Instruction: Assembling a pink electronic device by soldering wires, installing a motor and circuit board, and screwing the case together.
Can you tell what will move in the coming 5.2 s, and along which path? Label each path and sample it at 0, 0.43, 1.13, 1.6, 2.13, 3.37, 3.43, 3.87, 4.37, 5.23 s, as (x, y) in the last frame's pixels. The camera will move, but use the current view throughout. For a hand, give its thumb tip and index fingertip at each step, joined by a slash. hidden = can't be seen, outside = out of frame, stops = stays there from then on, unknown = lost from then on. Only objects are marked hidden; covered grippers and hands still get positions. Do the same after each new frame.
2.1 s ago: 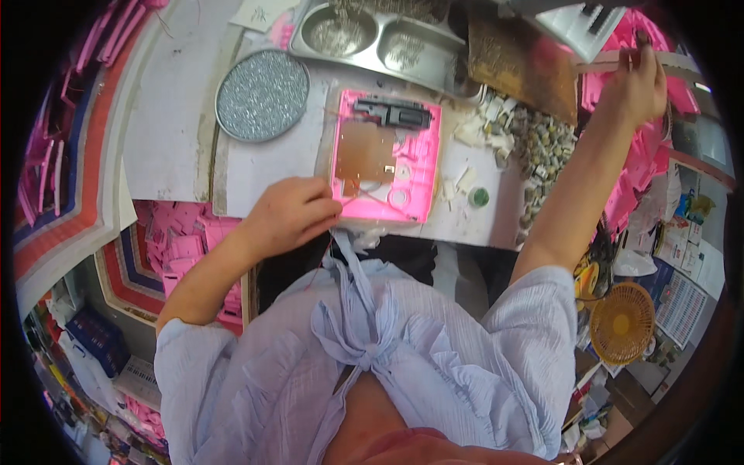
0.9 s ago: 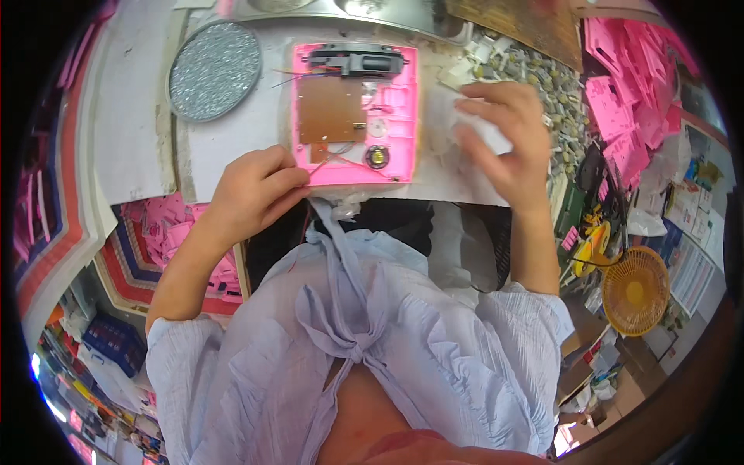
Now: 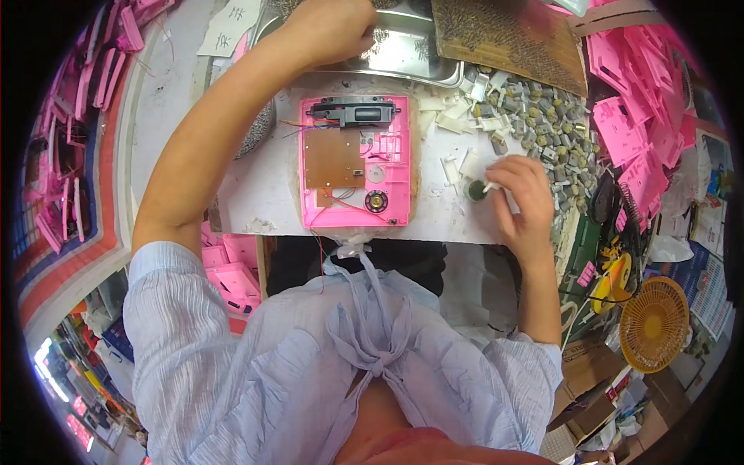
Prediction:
white plastic slider piece: (491, 186) (496, 171) (356, 172) (319, 178) (291, 184) (504, 190) (504, 191) (429, 182) (383, 173) (403, 178)
small metal spring: hidden hidden (325, 133) hidden hidden (478, 169) (479, 169) (396, 173) (363, 172) hidden
left hand: (358, 34)/(347, 35) (365, 48)/(363, 38) (326, 149)/(313, 146) (310, 163)/(313, 138) (260, 143)/(271, 135) (387, 170)/(390, 160) (387, 171)/(390, 160) (359, 157)/(357, 148) (354, 154)/(350, 151) (358, 156)/(357, 151)
right hand: (496, 189)/(492, 174) (492, 177)/(491, 162) (354, 171)/(360, 154) (323, 211)/(314, 186) (313, 217)/(314, 191) (494, 208)/(491, 174) (493, 208)/(490, 174) (438, 193)/(441, 171) (407, 181)/(399, 167) (521, 141)/(533, 134)

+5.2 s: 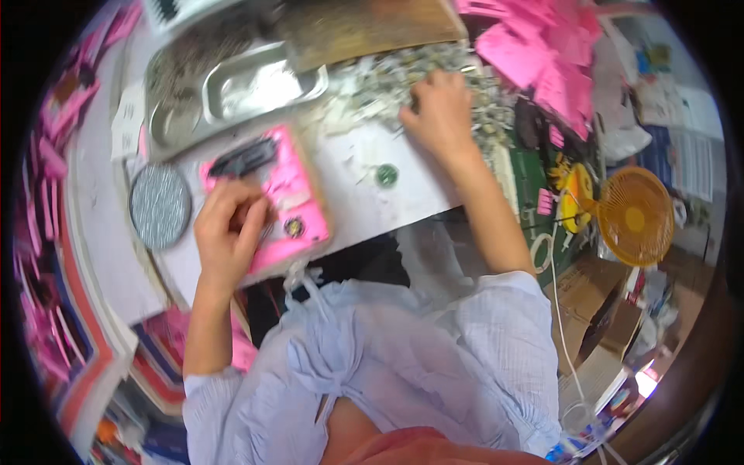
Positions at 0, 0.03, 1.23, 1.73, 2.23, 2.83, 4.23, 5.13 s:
small silver motor: hidden hidden (308, 131) (332, 145) (441, 137) (437, 153) (419, 156) (420, 155)
left hand: (256, 201)/(254, 197) (255, 203)/(253, 200) (267, 134)/(284, 131) (223, 163)/(234, 141) (313, 64)/(308, 60) (371, 7)/(364, 3) (297, 57)/(309, 46) (309, 56)/(299, 52)
right hand: (406, 109)/(416, 96) (406, 110)/(416, 98) (304, 155)/(301, 123) (311, 172)/(309, 129) (437, 155)/(436, 117) (432, 173)/(430, 135) (417, 178)/(412, 138) (417, 178)/(413, 136)

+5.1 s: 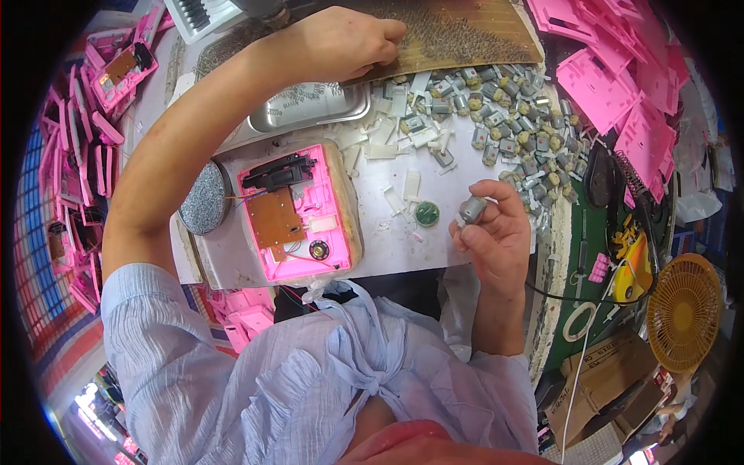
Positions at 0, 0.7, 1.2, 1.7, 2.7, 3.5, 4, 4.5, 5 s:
left hand: (375, 64)/(365, 58) (384, 64)/(386, 57) (373, 60)/(376, 50) (380, 65)/(382, 58) (372, 63)/(367, 59) (375, 70)/(364, 61) (363, 61)/(370, 49) (374, 60)/(375, 51) (365, 130)/(364, 148)

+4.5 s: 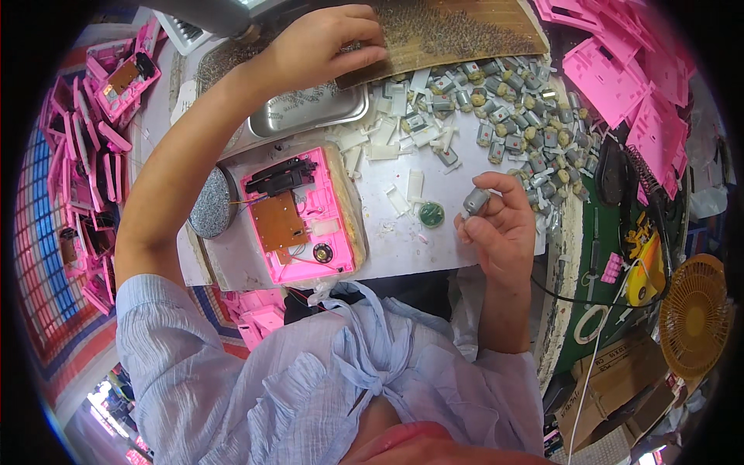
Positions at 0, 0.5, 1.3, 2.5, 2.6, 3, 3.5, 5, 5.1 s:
small silver motor: (475, 202) (476, 199) (453, 208) (357, 280) (351, 279) (347, 277) (349, 259) hidden hidden
thin yellow and blue wires: (244, 202) (244, 202) (244, 202) (244, 202) (244, 202) (244, 202) (244, 202) (269, 220) (268, 220)
left hand: (368, 59)/(369, 50) (357, 133)/(358, 151) (350, 288)/(343, 275) (338, 301)/(334, 286) (334, 291)/(328, 280) (328, 282)/(316, 269) (316, 269)/(303, 255) (280, 220)/(268, 219) (278, 220)/(266, 219)
right hand: (465, 227)/(474, 176) (464, 221)/(473, 175) (446, 225)/(437, 193) (354, 290)/(334, 270) (348, 285)/(327, 276) (348, 287)/(333, 279) (354, 264)/(340, 255) (289, 198)/(276, 197) (289, 197)/(275, 196)

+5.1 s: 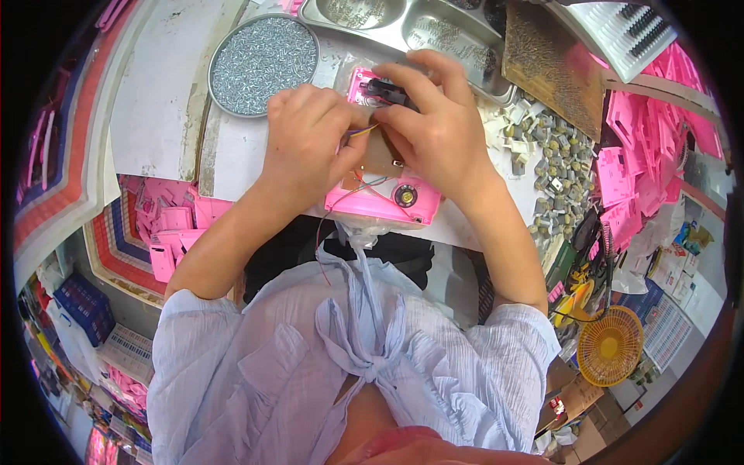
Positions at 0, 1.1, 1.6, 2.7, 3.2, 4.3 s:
thin yellow and blue wires: (362, 131) (395, 130) (402, 129) (429, 135) (400, 135) (417, 143)
left hand: (360, 137)/(355, 129) (364, 125)/(382, 102) (385, 129)/(387, 117) (409, 137)/(407, 135) (399, 136)/(399, 133) (416, 147)/(420, 138)
right hand: (393, 122)/(386, 112) (412, 133)/(414, 122) (413, 135)/(417, 126) (431, 156)/(442, 147) (591, 279)/(594, 280) (475, 213)/(495, 199)

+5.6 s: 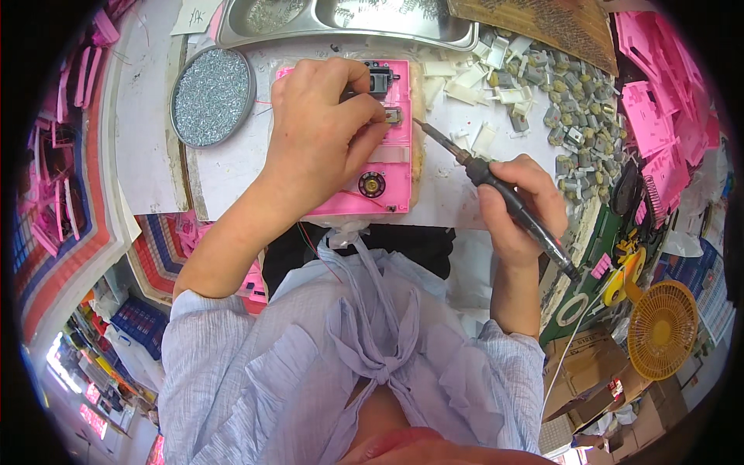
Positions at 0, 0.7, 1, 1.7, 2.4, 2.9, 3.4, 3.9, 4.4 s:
black soldering iron: (494, 188) (488, 177) (481, 180) (463, 196) (482, 193) (491, 193) (499, 196) (506, 174) (414, 76)
left hand: (374, 128)/(375, 116) (383, 118)/(380, 109) (385, 119)/(382, 110) (384, 119)/(383, 108) (386, 117)/(381, 111) (383, 119)/(378, 113) (335, 123)/(322, 84) (314, 103)/(309, 92) (343, 102)/(342, 95)
right hand: (473, 186)/(494, 165) (467, 175)/(486, 153) (453, 175)/(474, 156) (437, 185)/(457, 172) (460, 188)/(482, 178) (469, 194)/(495, 182) (476, 192)/(503, 181) (469, 180)/(500, 149) (361, 92)/(371, 18)

